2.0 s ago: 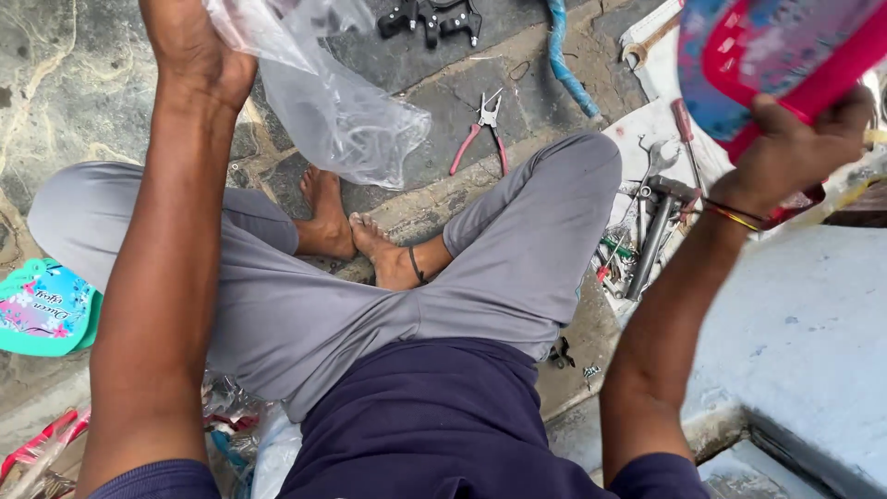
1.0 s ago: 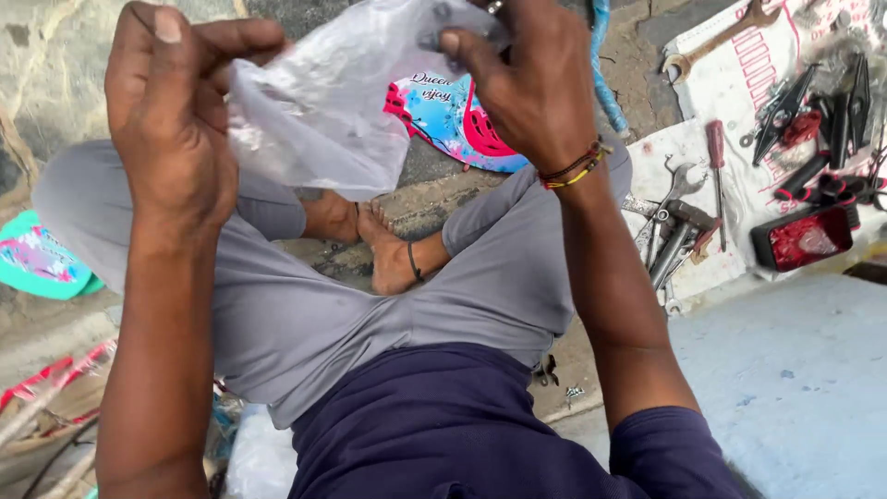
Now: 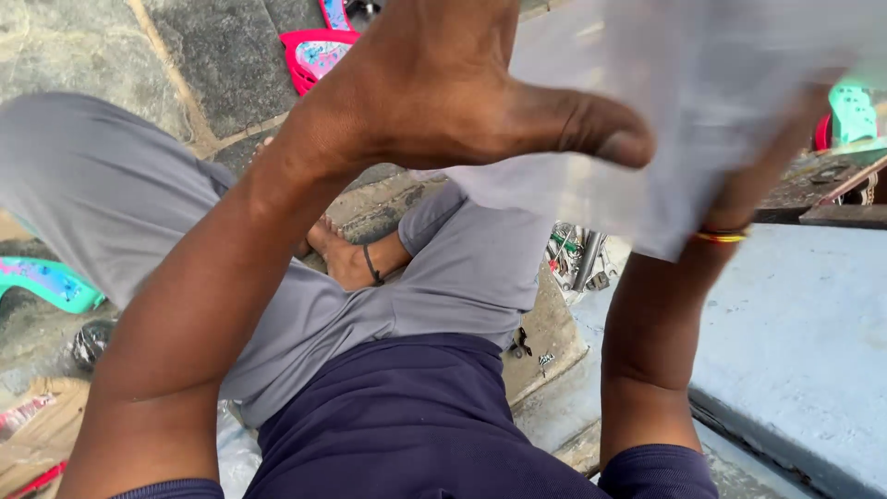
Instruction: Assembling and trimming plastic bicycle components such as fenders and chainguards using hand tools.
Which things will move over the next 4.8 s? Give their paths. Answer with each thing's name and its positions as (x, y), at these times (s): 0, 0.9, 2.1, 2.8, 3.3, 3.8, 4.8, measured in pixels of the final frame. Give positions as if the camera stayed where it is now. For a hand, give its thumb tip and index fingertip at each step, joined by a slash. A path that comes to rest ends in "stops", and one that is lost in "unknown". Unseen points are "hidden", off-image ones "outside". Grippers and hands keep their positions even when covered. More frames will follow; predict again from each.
clear plastic wrapper: (651, 125) (181, 133) (279, 275) (117, 328) (74, 327) outside hidden
plastic bag stuffed with wrappers: (236, 450) (236, 450) (236, 450) (236, 450) outside outside (236, 415)
left hand: (629, 96)/(571, 36) (125, 98)/(88, 52) (326, 321)/(254, 290) (138, 441)/(78, 444) outside outside (206, 489)/(125, 445)
right hand: (594, 62)/(630, 11) (426, 119)/(432, 97) (269, 273)/(268, 252) (141, 348)/(117, 298) (92, 359)/(74, 297) outside (233, 473)/(231, 461)

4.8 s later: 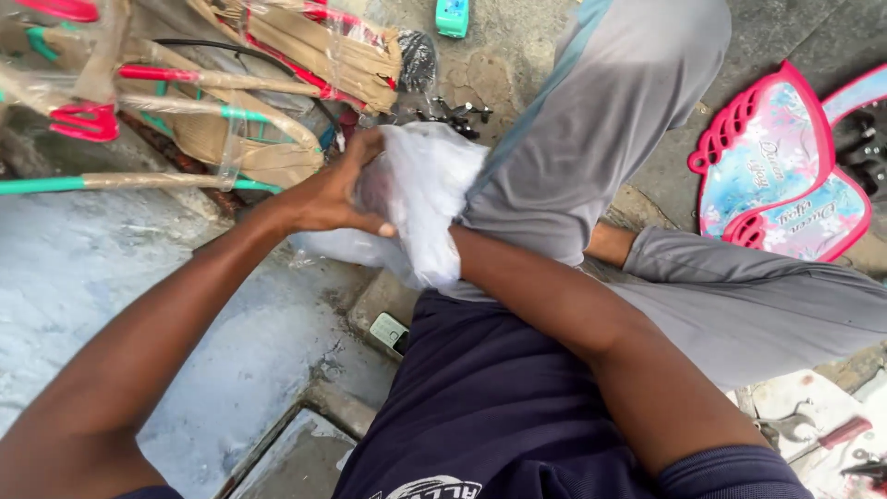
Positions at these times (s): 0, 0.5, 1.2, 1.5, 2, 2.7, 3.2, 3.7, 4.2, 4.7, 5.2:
pink floral chainguard half: (759, 152) (759, 152) (759, 152) (801, 132) (866, 172) outside outside outside outside outside outside
pink floral chainguard half: (811, 222) (811, 222) (811, 222) (811, 222) (811, 222) (811, 222) (811, 222) (811, 222) (798, 240) outside outside
plastic bag stuffed with wrappers: (413, 201) (434, 221) (476, 261) (511, 294) stops
right hand: (383, 236)/(386, 225) (765, 215)/(771, 187) (821, 183)/(828, 190) (823, 177)/(820, 183) (866, 221)/(864, 216) outside outside outside outside outside outside

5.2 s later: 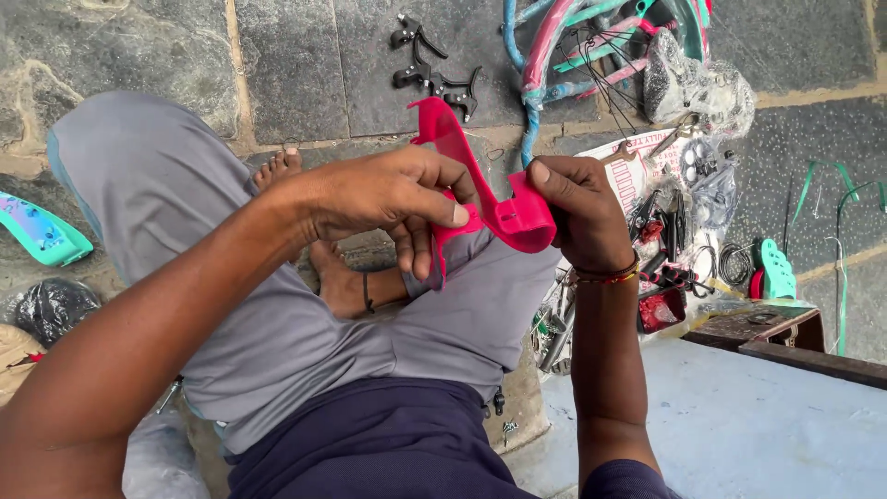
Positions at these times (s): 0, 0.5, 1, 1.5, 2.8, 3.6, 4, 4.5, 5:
pink floral chainguard half: (446, 229) (381, 138) (577, 173) (540, 194) (484, 167) (541, 142) (566, 146) (553, 152) (541, 151)
pink floral chainguard half: (468, 159) (443, 137) (449, 98) (428, 170) (425, 159) (415, 151) (408, 147) (418, 151) (420, 153)
left hand: (469, 217)/(474, 222) (478, 210)/(461, 233) (478, 125)/(479, 145) (404, 126)/(393, 153) (427, 173)/(413, 164) (405, 154)/(391, 144) (409, 172)/(398, 157) (408, 184)/(403, 164) (415, 180)/(405, 174)
right hand: (532, 169)/(531, 209) (490, 180)/(496, 211) (483, 155)/(495, 143) (448, 152)/(453, 135) (439, 173)/(438, 113) (426, 166)/(441, 118) (421, 168)/(430, 118) (433, 167)/(435, 116) (432, 170)/(438, 121)

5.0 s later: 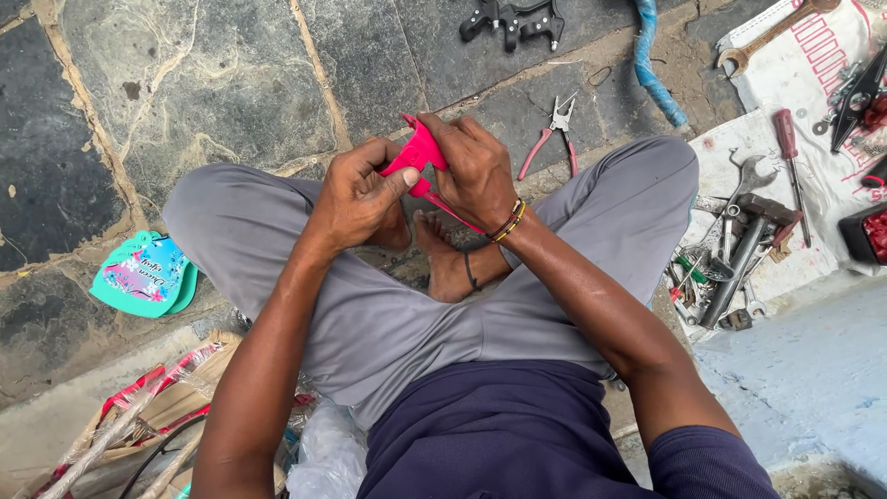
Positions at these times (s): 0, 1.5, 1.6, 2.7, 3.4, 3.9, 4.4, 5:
pink floral chainguard half: (407, 159) hidden (502, 175) (445, 197) (434, 186) (425, 160) (418, 137) (429, 201)
pink floral chainguard half: (425, 141) hidden (535, 144) (427, 140) (433, 150) (435, 128) (437, 109) (417, 145)
red-handled screwdriver: (675, 291) (675, 291) (675, 291) (675, 291) (675, 291) (675, 291) (702, 226) (413, 217)
small silver screw: hidden hidden hidden (475, 190) (399, 162) hidden hidden (432, 170)
right hand: (439, 157)/(423, 108) (668, 375)/(673, 382) (694, 363)/(694, 367) (481, 195)/(492, 162) (679, 92)/(693, 76) (672, 202)/(676, 203) (672, 238)/(679, 237) (596, 170)/(705, 118)

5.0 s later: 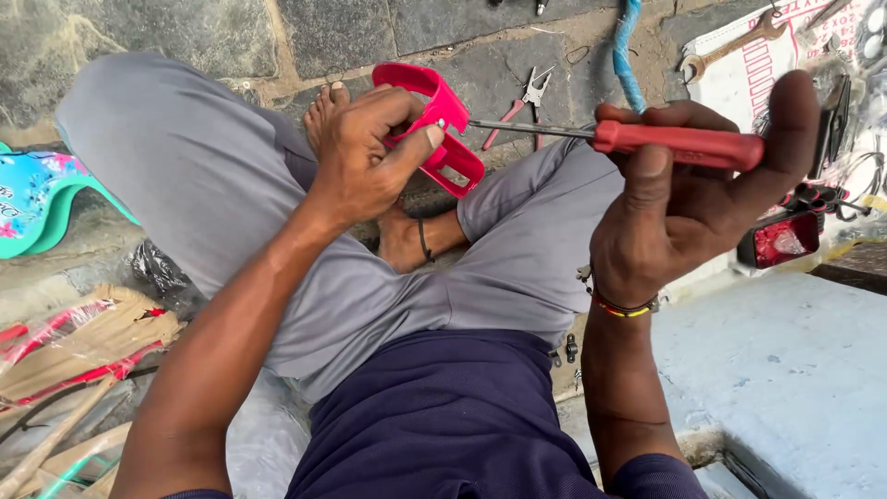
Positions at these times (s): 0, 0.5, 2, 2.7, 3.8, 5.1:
pink floral chainguard half: (432, 159) (422, 166) (433, 168) (427, 163) (454, 153) (457, 158)
pink floral chainguard half: (430, 90) (415, 86) (423, 94) (417, 86) (460, 107) (476, 110)
red-handled screwdriver: (638, 139) (515, 129) (530, 148) (494, 160) (601, 64) (660, 151)
small silver screw: (442, 123) (441, 125) (454, 140) (445, 124) (467, 141) hidden
left hand: (434, 132)/(418, 132) (435, 135)/(409, 139) (451, 150)/(424, 153) (447, 140)/(420, 138) (467, 156)/(454, 144) (456, 102)/(446, 115)
right hand: (659, 147)/(785, 109) (607, 125)/(705, 89) (611, 146)/(734, 111) (570, 163)/(713, 121) (503, 121)/(496, 144) (565, 209)/(575, 184)

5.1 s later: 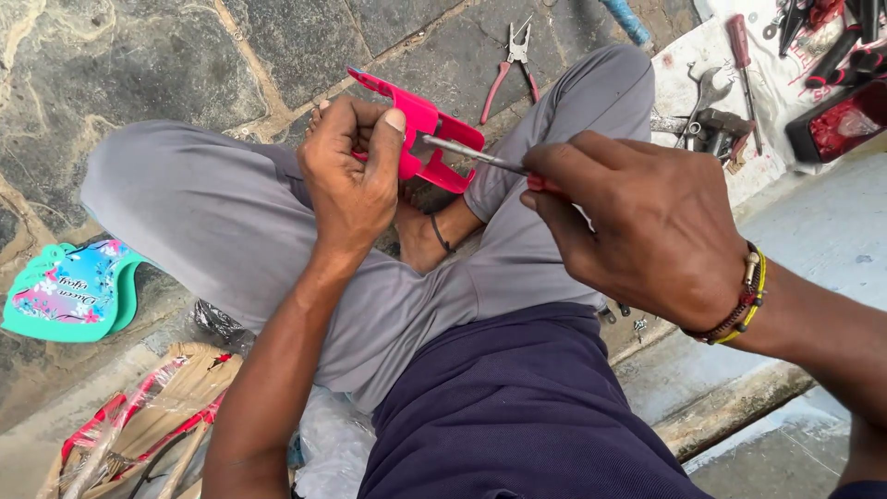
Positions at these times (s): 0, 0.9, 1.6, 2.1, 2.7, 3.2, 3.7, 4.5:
pink floral chainguard half: (416, 166) (427, 182) (422, 188) (424, 207) (420, 197) (416, 185) (421, 191) (346, 185)
pink floral chainguard half: (419, 111) (410, 109) (402, 115) (402, 111) (400, 127) (403, 111) (410, 115) (325, 115)
red-handled screwdriver: (534, 177) (471, 172) (455, 191) (464, 182) (438, 192) (429, 171) (462, 183) (496, 220)
left hand: (395, 111)/(391, 126) (412, 119)/(403, 138) (400, 123)/(393, 142) (407, 127)/(403, 140) (399, 123)/(393, 138) (402, 122)/(397, 142) (407, 121)/(404, 137) (280, 107)/(286, 132)
right hand: (532, 194)/(534, 165) (517, 199)/(515, 167) (490, 224)/(495, 181) (480, 210)/(493, 195) (499, 226)/(512, 193) (487, 219)/(508, 185) (508, 219)/(507, 200) (483, 166)/(481, 191)

